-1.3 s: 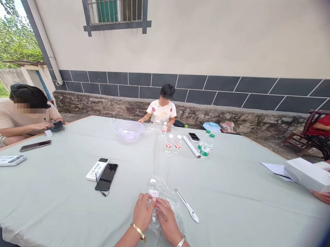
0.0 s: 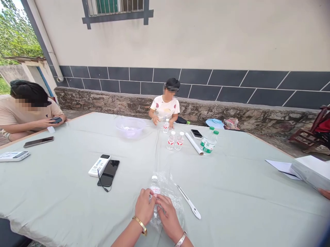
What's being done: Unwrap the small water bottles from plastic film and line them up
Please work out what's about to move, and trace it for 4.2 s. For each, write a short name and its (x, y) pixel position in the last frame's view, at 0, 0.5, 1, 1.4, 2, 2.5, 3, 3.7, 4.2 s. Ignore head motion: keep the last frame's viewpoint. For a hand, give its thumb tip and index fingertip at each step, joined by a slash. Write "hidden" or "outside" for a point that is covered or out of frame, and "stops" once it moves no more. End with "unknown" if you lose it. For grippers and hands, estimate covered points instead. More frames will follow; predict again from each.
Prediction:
small red-label water bottle: (155, 193) (155, 190) (155, 190) (155, 189) (155, 191) (155, 195) (154, 199) (157, 198) (174, 200)
clear plastic film: (167, 198) (165, 194) (166, 194) (167, 192) (168, 194) (166, 204) (161, 202) (148, 193) (147, 203)
left hand: (153, 194)/(154, 195) (153, 193)/(154, 196) (153, 193)/(154, 196) (154, 192)/(154, 197) (157, 194)/(154, 197) (149, 194)/(150, 197) (129, 191)/(129, 191) (140, 198)/(141, 198) (130, 202)/(130, 190)
right hand: (159, 207)/(151, 202) (159, 205)/(152, 202) (159, 206)/(151, 203) (158, 205)/(151, 203) (157, 205)/(150, 204) (187, 203)/(190, 195) (188, 206)/(186, 198) (156, 201)/(160, 185) (177, 199)/(180, 191)

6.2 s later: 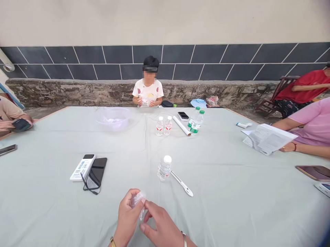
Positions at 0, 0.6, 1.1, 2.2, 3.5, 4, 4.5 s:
small red-label water bottle: (165, 169) (158, 155) (153, 129) stops
small red-label water bottle: (146, 104) (146, 104) (146, 104) (146, 104) (138, 116) (124, 135) (138, 188)
clear plastic film: (139, 204) (142, 203) (131, 187) (114, 121) (116, 125) stops
clear plastic film: hidden (140, 116) (140, 116) (140, 116) (141, 117) (134, 144) (145, 183)
left hand: (144, 196)/(141, 194) (147, 204)/(144, 194) (133, 183)/(131, 178) (123, 126)/(121, 120) unknown
right hand: (144, 221)/(140, 211) (156, 162)/(160, 158) (151, 141)/(156, 137) (151, 165)/(146, 164) (139, 125)/(147, 122) (139, 159)/(142, 155) unknown

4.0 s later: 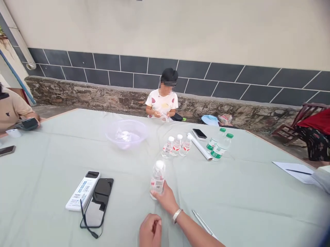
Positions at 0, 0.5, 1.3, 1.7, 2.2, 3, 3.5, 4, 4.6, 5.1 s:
small red-label water bottle: (157, 180) (169, 242) outside outside outside (157, 239) outside (152, 237) (159, 240) (164, 236)
clear plastic film: (157, 180) outside outside outside outside outside outside outside hidden hidden
white utility knife: (204, 224) (204, 224) (191, 224) outside outside hidden hidden hidden hidden hidden

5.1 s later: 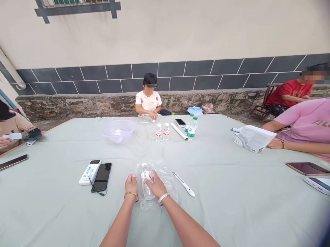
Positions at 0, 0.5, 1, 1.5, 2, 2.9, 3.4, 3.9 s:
small red-label water bottle: (147, 181) (162, 183) (168, 170) (167, 170) (167, 170) (160, 160) (151, 131) (151, 132)
clear plastic film: hidden (141, 191) (138, 197) (141, 211) (144, 207) (141, 196) (141, 192) (141, 189)
right hand: (145, 182)/(151, 172) (164, 179)/(167, 173) (165, 177)/(170, 164) (140, 227)/(136, 193) (144, 208)/(149, 216) (157, 167)/(160, 162) (147, 137)/(149, 136) (153, 161)/(152, 155)

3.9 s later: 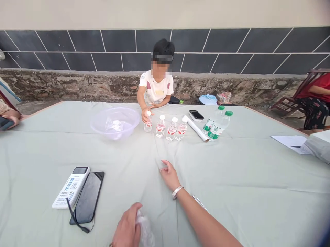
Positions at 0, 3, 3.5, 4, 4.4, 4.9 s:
small red-label water bottle: (147, 121) (160, 191) (165, 237) (159, 228) (158, 225) (152, 226)
clear plastic film: (144, 230) (109, 129) (109, 129) hidden hidden hidden
clear plastic film: (147, 121) (159, 199) outside outside outside outside
white utility knife: (199, 202) (199, 202) (199, 202) (187, 203) (173, 219) (203, 207)
right hand: (162, 169)/(160, 160) (156, 198)/(159, 192) (182, 221)/(187, 229) (195, 208)/(192, 219) (181, 227)/(171, 227) (208, 214)/(202, 208)

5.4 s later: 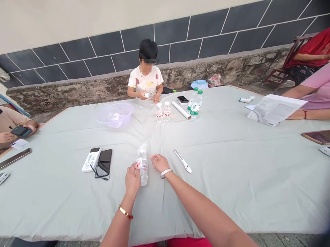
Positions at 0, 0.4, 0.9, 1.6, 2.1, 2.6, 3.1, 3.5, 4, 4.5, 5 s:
small red-label water bottle: (142, 166) (140, 165) (139, 165) (139, 165) (135, 167) (128, 169) (129, 169) (125, 171) (129, 171) (141, 167) (162, 153)
clear plastic film: (143, 166) (141, 166) (141, 166) (145, 169) (140, 166) (137, 168) (138, 163) (140, 165) (148, 163) (136, 168) (139, 169)
left hand: (136, 168)/(136, 163) (132, 169)/(134, 166) (132, 170)/(133, 167) (137, 168)/(133, 165) (129, 170)/(129, 168) (120, 166)/(121, 169) unknown
right hand: (150, 157)/(151, 160) (149, 159)/(149, 166) (153, 162)/(153, 166) (156, 177)/(155, 181) (136, 173)/(136, 160) (136, 180)/(135, 169) (138, 180)/(127, 171) (143, 178)/(139, 171) (139, 171)/(139, 162) (138, 174)/(140, 164) (157, 158)/(159, 152)

